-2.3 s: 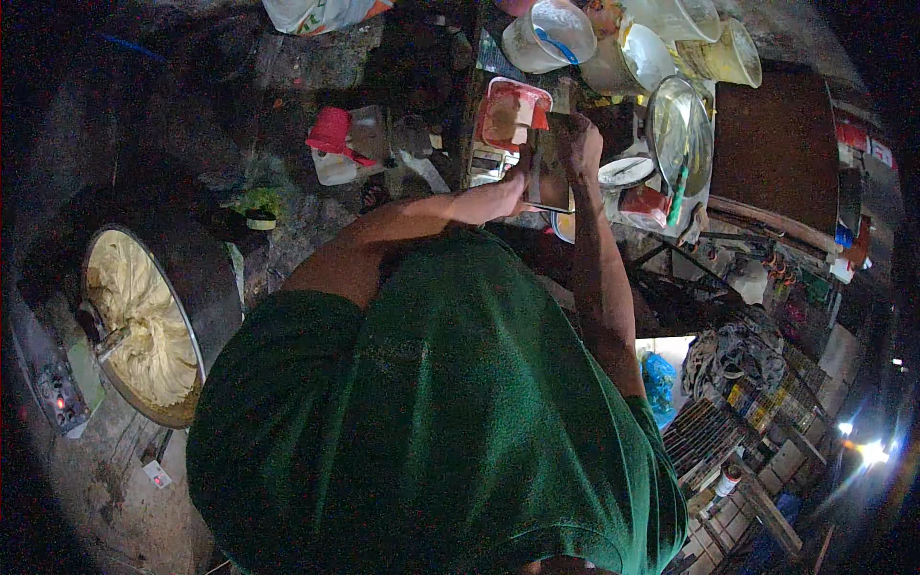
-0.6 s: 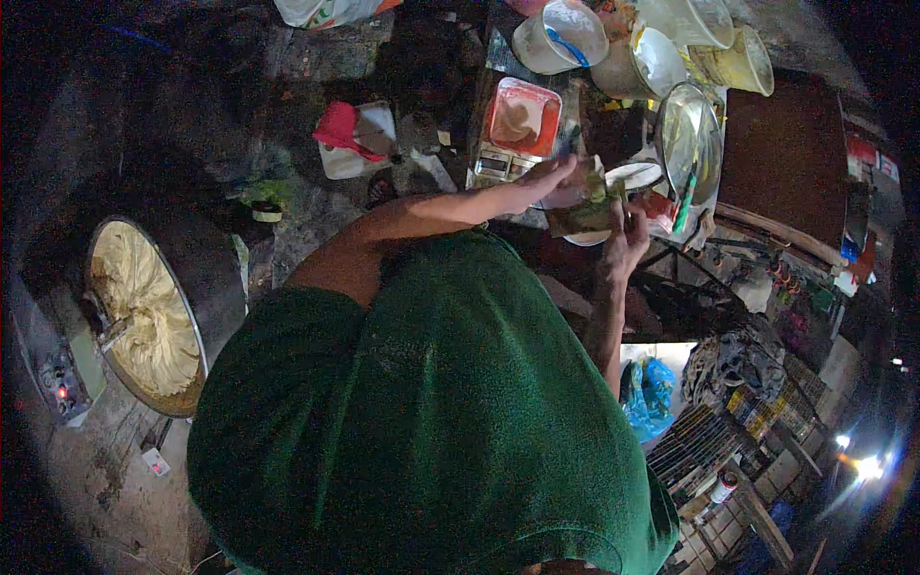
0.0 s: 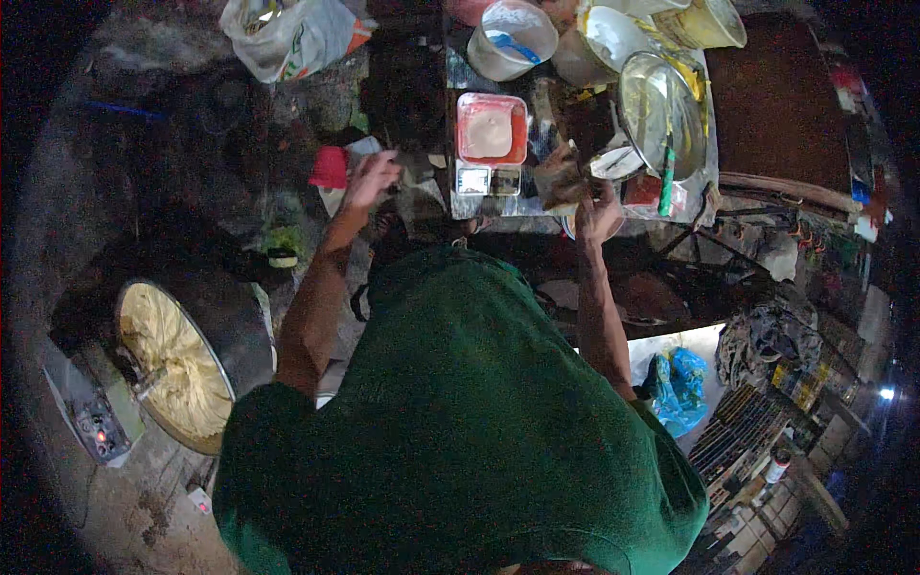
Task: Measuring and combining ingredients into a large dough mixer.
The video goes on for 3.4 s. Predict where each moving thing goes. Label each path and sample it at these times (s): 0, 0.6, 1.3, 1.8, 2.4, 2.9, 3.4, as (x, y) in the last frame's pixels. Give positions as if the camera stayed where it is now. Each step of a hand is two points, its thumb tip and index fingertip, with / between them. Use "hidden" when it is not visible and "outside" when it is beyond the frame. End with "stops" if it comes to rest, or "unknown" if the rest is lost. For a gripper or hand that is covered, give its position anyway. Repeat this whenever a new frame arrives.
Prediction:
blue plastic spoon: (512, 46) (512, 46) (512, 46) (503, 39) (539, 58) (520, 152) (533, 165)
gold foil ingredient packet: (562, 178) (561, 136) (567, 139) (558, 143) stops
left hand: (389, 154)/(399, 156) (356, 254)/(373, 254) (347, 241)/(362, 241) (315, 284)/(327, 279) (312, 245)/(325, 247) (328, 222)/(325, 214) (319, 256)/(325, 227)
right hand: (593, 191)/(598, 185) (577, 141)/(581, 128) (574, 123)/(576, 119) (515, 47)/(520, 42) (551, 110)/(560, 91) (524, 189)/(526, 182) (545, 206)/(536, 208)

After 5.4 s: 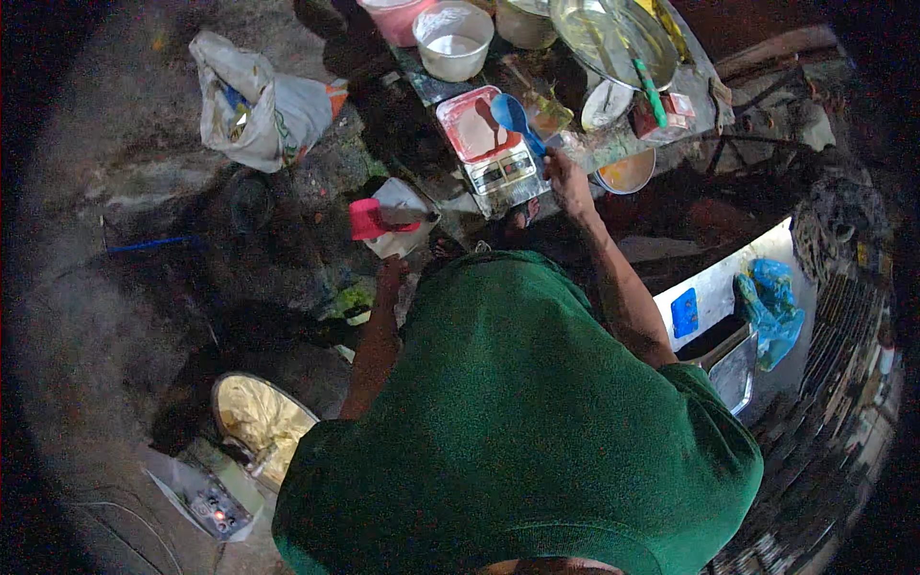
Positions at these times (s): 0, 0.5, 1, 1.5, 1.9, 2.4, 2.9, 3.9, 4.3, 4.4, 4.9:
blue plastic spoon: (519, 124) (508, 129) (531, 121) (529, 110) (541, 105) (549, 109) (422, 187) (354, 256) (362, 210) (389, 184) (493, 28)
left hand: (401, 262)/(399, 257) (384, 279)/(392, 278) (387, 250)/(397, 249) (399, 266)/(405, 258) (396, 252)/(400, 249) (395, 245)/(397, 244) (429, 189)/(443, 190) (351, 248)/(364, 244) (408, 178)/(419, 177) (416, 177)/(429, 177) (410, 162)/(421, 159)
right hand: (549, 158)/(545, 153) (535, 161)/(533, 159) (562, 157)/(553, 166) (565, 147)/(557, 154) (570, 140)/(562, 141) (576, 148)/(564, 141) (468, 213)/(462, 221) (534, 190)/(526, 163) (541, 189)/(541, 178) (494, 193)/(489, 189) (500, 51)/(503, 50)

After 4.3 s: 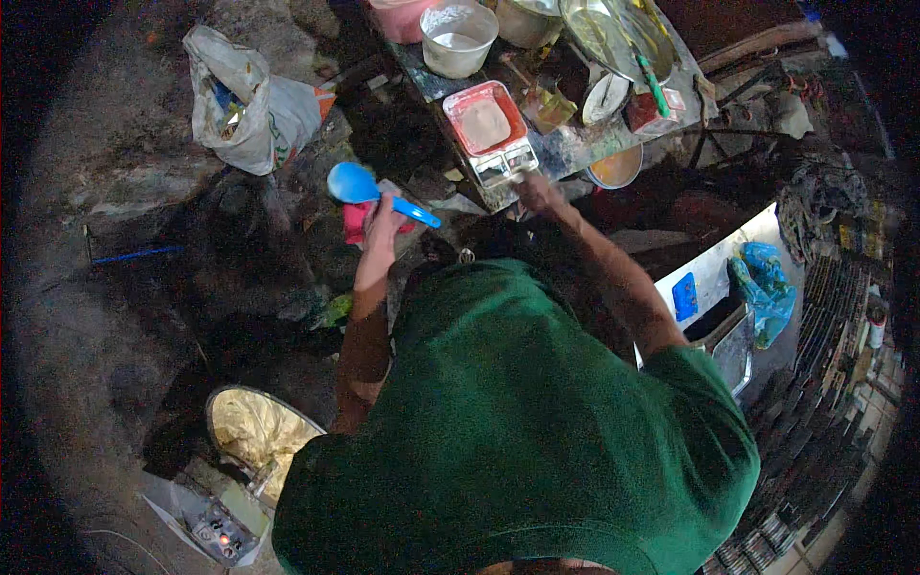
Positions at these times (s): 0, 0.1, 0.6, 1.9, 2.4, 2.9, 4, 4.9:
blue plastic spoon: (378, 194) (411, 167) (525, 19) (530, 69) (560, 115) (590, 141) (464, 37) (541, 116)
left hand: (430, 162)/(440, 164) (440, 160)/(452, 163) (432, 147)/(440, 146) (411, 276)/(413, 272) (396, 290)/(400, 285) (398, 286)/(392, 275) (416, 293)/(429, 291) (404, 280)/(409, 277)
right hand: (559, 182)/(559, 171) (517, 183)/(510, 179) (531, 42)/(533, 41) (565, 95)/(563, 103) (585, 154)/(583, 139) (596, 175)/(592, 178) (475, 36)/(481, 38) (579, 149)/(571, 137)

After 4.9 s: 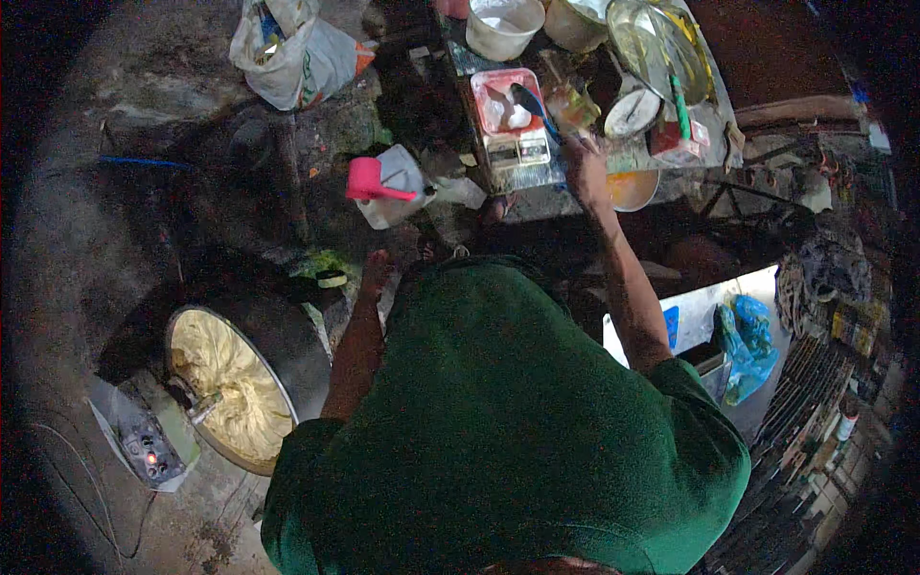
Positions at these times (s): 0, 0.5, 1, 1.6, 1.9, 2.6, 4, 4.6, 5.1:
blue plastic spoon: (536, 111) (563, 125) (563, 109) (544, 62) (577, 88) (574, 76) outside (586, 2) (617, 1)
left hand: (380, 256)/(386, 254) (350, 269)/(365, 267) (383, 258)/(383, 252) (517, 190)/(522, 162) (520, 184)/(526, 153) (507, 189)/(526, 173) (418, 311)/(428, 312) (409, 295)/(418, 289) (395, 261)/(406, 260)
right hand: (568, 147)/(562, 135) (575, 155)/(569, 156) (579, 149)/(575, 150) (594, 112)/(584, 109) (625, 141)/(616, 139) (625, 127)/(616, 127) outside outside (656, 8)/(648, 10)

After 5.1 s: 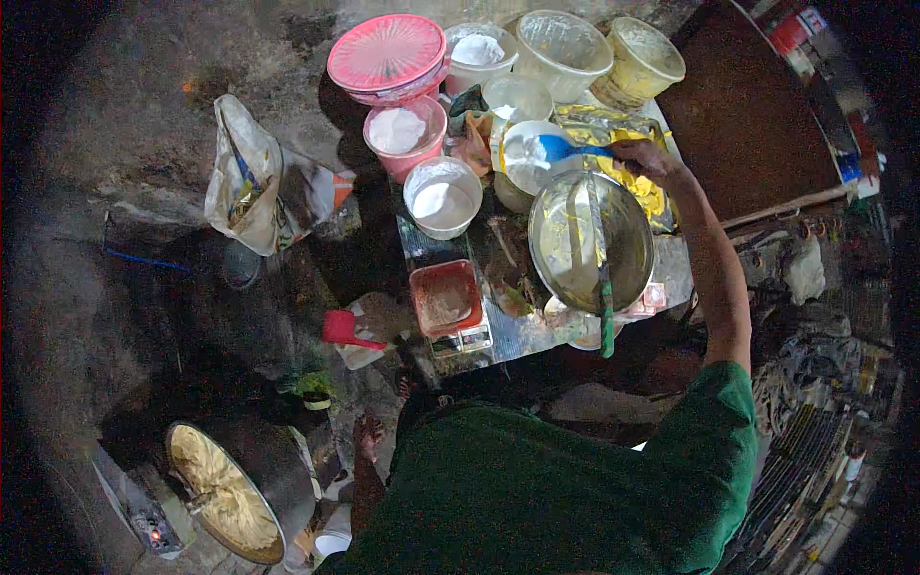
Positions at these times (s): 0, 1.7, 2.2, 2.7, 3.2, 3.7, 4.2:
blue plastic spoon: (571, 148) (515, 283) (668, 246) (543, 136) (530, 167) (541, 162) (529, 162)
left hand: (364, 415)/(374, 414) (341, 401)/(345, 399) (421, 361)/(420, 363) (353, 397)/(364, 396) (372, 432)/(383, 431) (364, 400)/(370, 397) (369, 407)/(374, 406)
right hand: (614, 151)/(607, 153) (561, 332)/(554, 311) (694, 302)/(690, 273) (592, 135)/(586, 133) (559, 158)/(552, 159) (570, 147)/(564, 151) (561, 154)/(554, 154)

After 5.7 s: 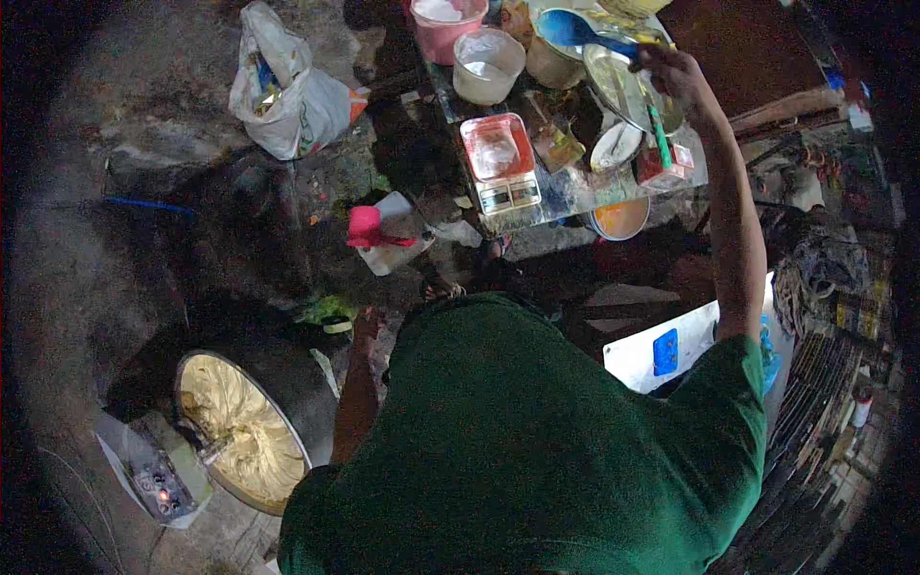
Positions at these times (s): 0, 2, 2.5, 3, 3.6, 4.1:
blue plastic spoon: (586, 36) (601, 48) (604, 24) (605, 13) (553, 120) (530, 141)
left hand: (375, 301)/(381, 299) (410, 325)/(413, 332) (401, 292)/(411, 287) (389, 295)/(388, 292) (370, 314)/(382, 314) (351, 319)/(368, 316)
right hand: (656, 59)/(643, 52) (633, 38)/(626, 42) (646, 19)/(635, 19) (676, 32)/(666, 29) (618, 134)/(605, 129) (566, 179)/(559, 160)

